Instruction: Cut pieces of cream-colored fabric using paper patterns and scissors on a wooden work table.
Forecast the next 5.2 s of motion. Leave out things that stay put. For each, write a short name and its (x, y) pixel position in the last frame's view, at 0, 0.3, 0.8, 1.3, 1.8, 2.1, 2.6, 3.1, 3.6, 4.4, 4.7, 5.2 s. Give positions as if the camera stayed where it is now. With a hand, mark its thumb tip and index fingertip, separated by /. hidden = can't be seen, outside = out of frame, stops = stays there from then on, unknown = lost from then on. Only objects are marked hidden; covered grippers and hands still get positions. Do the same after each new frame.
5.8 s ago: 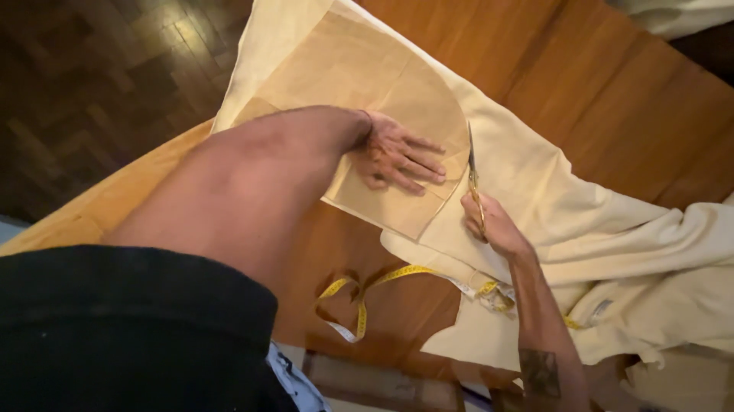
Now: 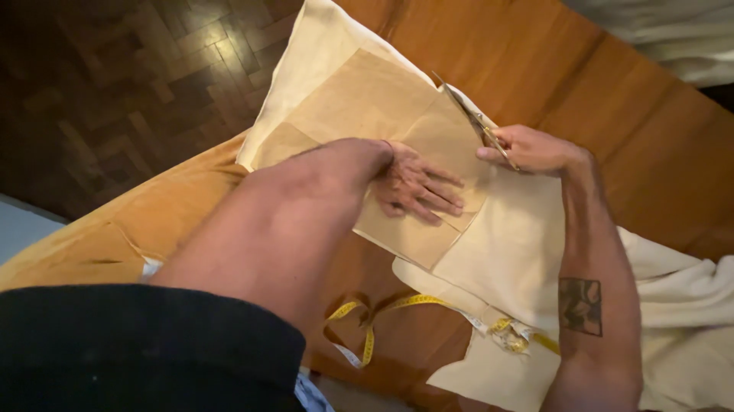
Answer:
gold-handled scissors: (479, 121) (489, 113) (626, 124) (423, 350) (206, 330) (207, 309) (203, 314) (189, 237) (223, 198) (240, 185) stops
rounded cream fabric piece: (315, 57) (315, 57) (315, 57) (315, 57) (315, 57) (315, 57) (315, 57) (315, 57) (313, 68) (301, 73) stops
large cream fabric sheet: (545, 257) (540, 256) (598, 294) (500, 254) stops
right hand: (476, 152)/(497, 159) (479, 138)/(492, 149) (591, 130)/(562, 128) (409, 343)/(404, 331) (190, 338)/(169, 316) (193, 316)/(169, 300) (184, 321)/(164, 304) (169, 247)/(148, 251) (201, 208)/(195, 220) (218, 194)/(215, 210) (211, 195)/(209, 212) (218, 194)/(214, 211)

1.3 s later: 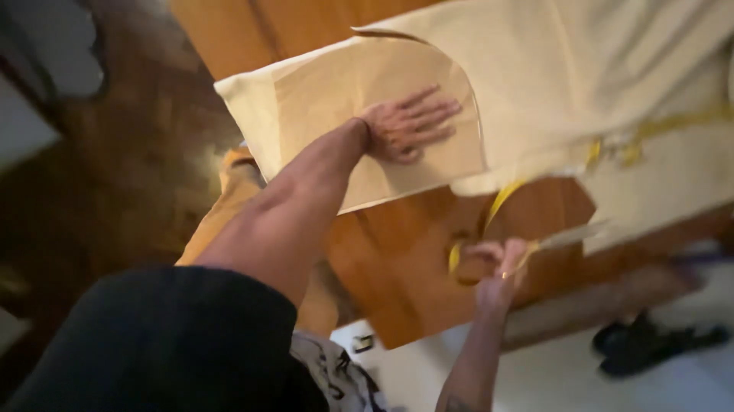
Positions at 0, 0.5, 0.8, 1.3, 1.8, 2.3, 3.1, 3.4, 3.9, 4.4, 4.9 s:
gold-handled scissors: (537, 245) (373, 357) (359, 343) (362, 348) (310, 310) (308, 269) (310, 252) (306, 255) (307, 251) (305, 245) (302, 239)
rounded cream fabric piece: (255, 109) (255, 109) (255, 109) (255, 109) (255, 109) (270, 144) (255, 161) (253, 164) (242, 169) (230, 173) (218, 175)
left hand: (420, 137)/(457, 124) (399, 150)/(437, 132) (411, 132)/(440, 106) (419, 146)/(452, 111) (285, 175)/(273, 154) (293, 215)/(296, 212) (291, 224)/(291, 226) (293, 224)/(289, 228) (292, 226)/(288, 228) (288, 229)/(284, 227) (286, 229)/(282, 227)
right hand: (519, 250)/(510, 244) (368, 369)/(344, 365) (354, 354)/(334, 356) (355, 362)/(336, 360) (305, 325)/(298, 337) (302, 286)/(308, 296) (303, 269)/(312, 279) (299, 273)/(310, 284) (303, 269)/(312, 281) (300, 263)/(308, 276) (295, 263)/(300, 266)

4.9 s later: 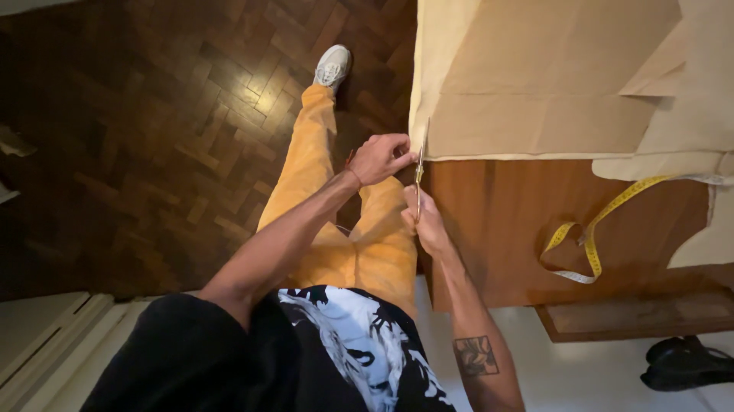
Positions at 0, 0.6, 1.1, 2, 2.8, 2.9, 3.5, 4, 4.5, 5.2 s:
gold-handled scissors: (419, 173) (414, 169) (411, 160) (413, 139) (413, 121) (414, 116) (418, 102) (421, 93) (423, 79) (430, 63)
rounded cream fabric piece: (435, 63) (439, 37) (438, 21) (437, 9) (501, 143) stops
small cream fabric scrap: hidden hidden hidden hidden (434, 9) (435, 6) (434, 2) outside outside outside
left hand: (416, 156)/(405, 154) (413, 156)/(407, 152) (408, 154)/(403, 152) (403, 153)/(401, 147) (399, 146)/(398, 136) (399, 145)/(400, 132) (395, 145)/(399, 126) (391, 143)/(395, 128) (389, 138)/(392, 126) (391, 130)/(390, 121)
right hand: (405, 195)/(407, 200) (402, 186)/(397, 192) (397, 178)/(388, 183) (401, 157)/(390, 165) (405, 138)/(395, 161) (406, 133)/(396, 157) (411, 117)/(399, 144) (412, 106)/(406, 140) (415, 90)/(409, 124) (417, 68)/(412, 103)

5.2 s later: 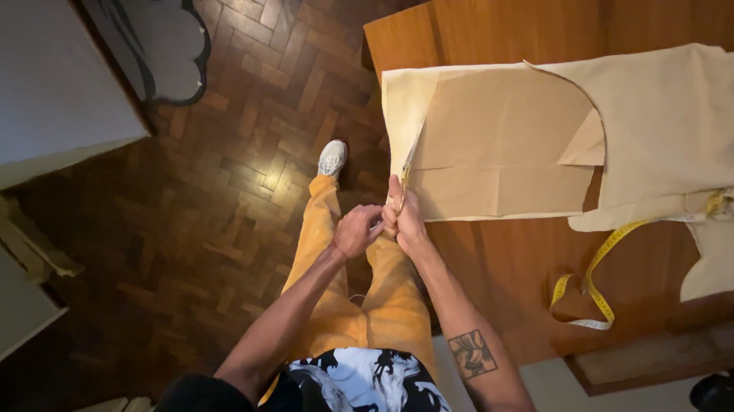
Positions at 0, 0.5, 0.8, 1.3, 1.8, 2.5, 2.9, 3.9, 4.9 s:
gold-handled scissors: (406, 172) (408, 162) (407, 159) (410, 144) (413, 137) (418, 129) (417, 121) (428, 109) (439, 89)
small cream fabric scrap: (404, 113) (404, 113) (405, 110) (406, 107) (407, 105) (415, 101) (416, 98) stops
left hand: (385, 224)/(384, 216) (383, 223)/(380, 217) (381, 221)/(379, 215) (384, 216)/(376, 215) (379, 206)/(372, 198) (409, 116)/(410, 56) stops
right hand: (396, 179)/(398, 202) (399, 169)/(396, 192) (394, 168)/(399, 193) (399, 154)/(398, 175) (402, 145)/(403, 171) (407, 135)/(399, 161) (408, 132)/(400, 161) (422, 119)/(407, 140) (426, 104)/(424, 126)

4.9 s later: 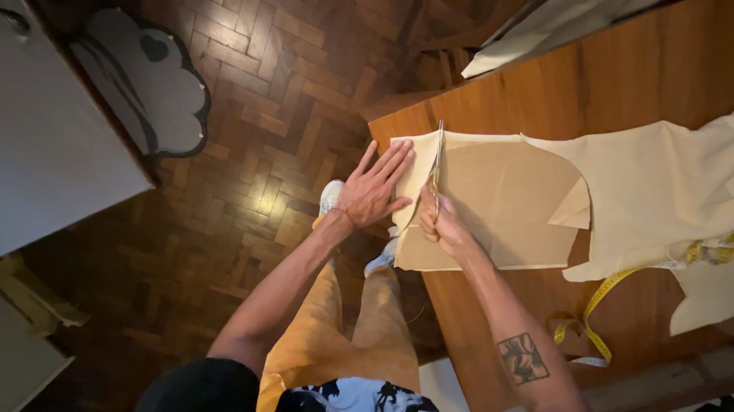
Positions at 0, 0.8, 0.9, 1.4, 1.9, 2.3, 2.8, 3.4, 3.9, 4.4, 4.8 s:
gold-handled scissors: (436, 174) (450, 230) (464, 267) outside (558, 395) (497, 273) (514, 284) (639, 408) (597, 396) (463, 336) (417, 258)
brown paper pattern pieces: (502, 204) (502, 204) (502, 204) (502, 204) (502, 204) (484, 205) (497, 213) (569, 306) (539, 337) (529, 349) (529, 349)
rounded cream fabric piece: (505, 268) (505, 268) (505, 268) (505, 268) (505, 268) (505, 268) (505, 268) (505, 268) (480, 208) (450, 155) (475, 141)
small cream fabric scrap: (417, 172) (376, 166) (361, 188) (547, 351) (609, 328) stops
left hand: (413, 204)/(410, 150) (370, 194)/(370, 177) (368, 238)/(368, 216) outside (453, 220)/(460, 204) (448, 153)/(468, 131) (456, 204)/(472, 190) (498, 288)/(491, 276) (421, 175)/(454, 179) (423, 185)/(476, 188) (441, 222)/(464, 201)
right hand: (425, 188)/(424, 205) (432, 248)/(429, 253) (434, 295)/(439, 278) outside (555, 375)/(556, 376) (469, 257)/(483, 271) (490, 263)/(499, 281) (614, 373)/(626, 386) (577, 366)/(579, 374) (469, 321)/(455, 319) (408, 267)/(391, 274)

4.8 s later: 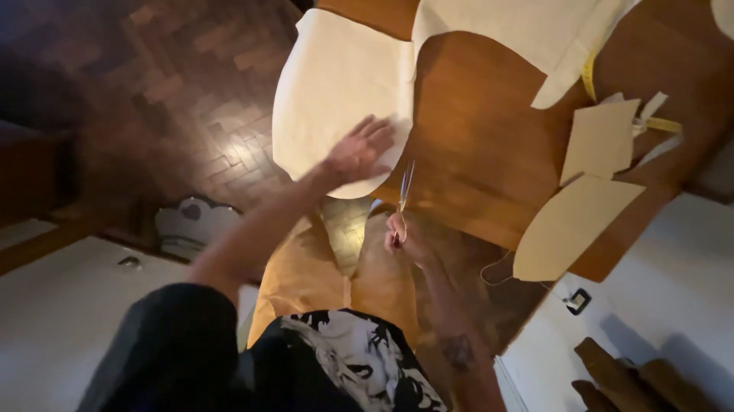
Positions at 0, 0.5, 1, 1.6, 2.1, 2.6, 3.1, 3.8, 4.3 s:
gold-handled scissors: (401, 206) (385, 224) (392, 211) (473, 150) (511, 135) (496, 197) (436, 217) (444, 197) (446, 196)
rounded cream fabric piece: (343, 101) (339, 107) (346, 114) (369, 122) (393, 124) (408, 118) stops
left hand: (388, 169)/(392, 139) (375, 183)/(379, 170) (393, 169)/(397, 145) (409, 162)/(418, 132) (429, 157)/(449, 132) (466, 156)/(490, 117) (439, 170)/(456, 143) (442, 178)/(458, 145) (443, 181)/(457, 143)
right hand: (397, 218)/(394, 232) (376, 234)/(371, 251) (383, 223)/(377, 234) (421, 153)/(448, 151) (468, 139)/(496, 136) (486, 204)/(472, 207) (427, 228)/(418, 239) (430, 209)/(421, 218) (435, 208)/(427, 224)

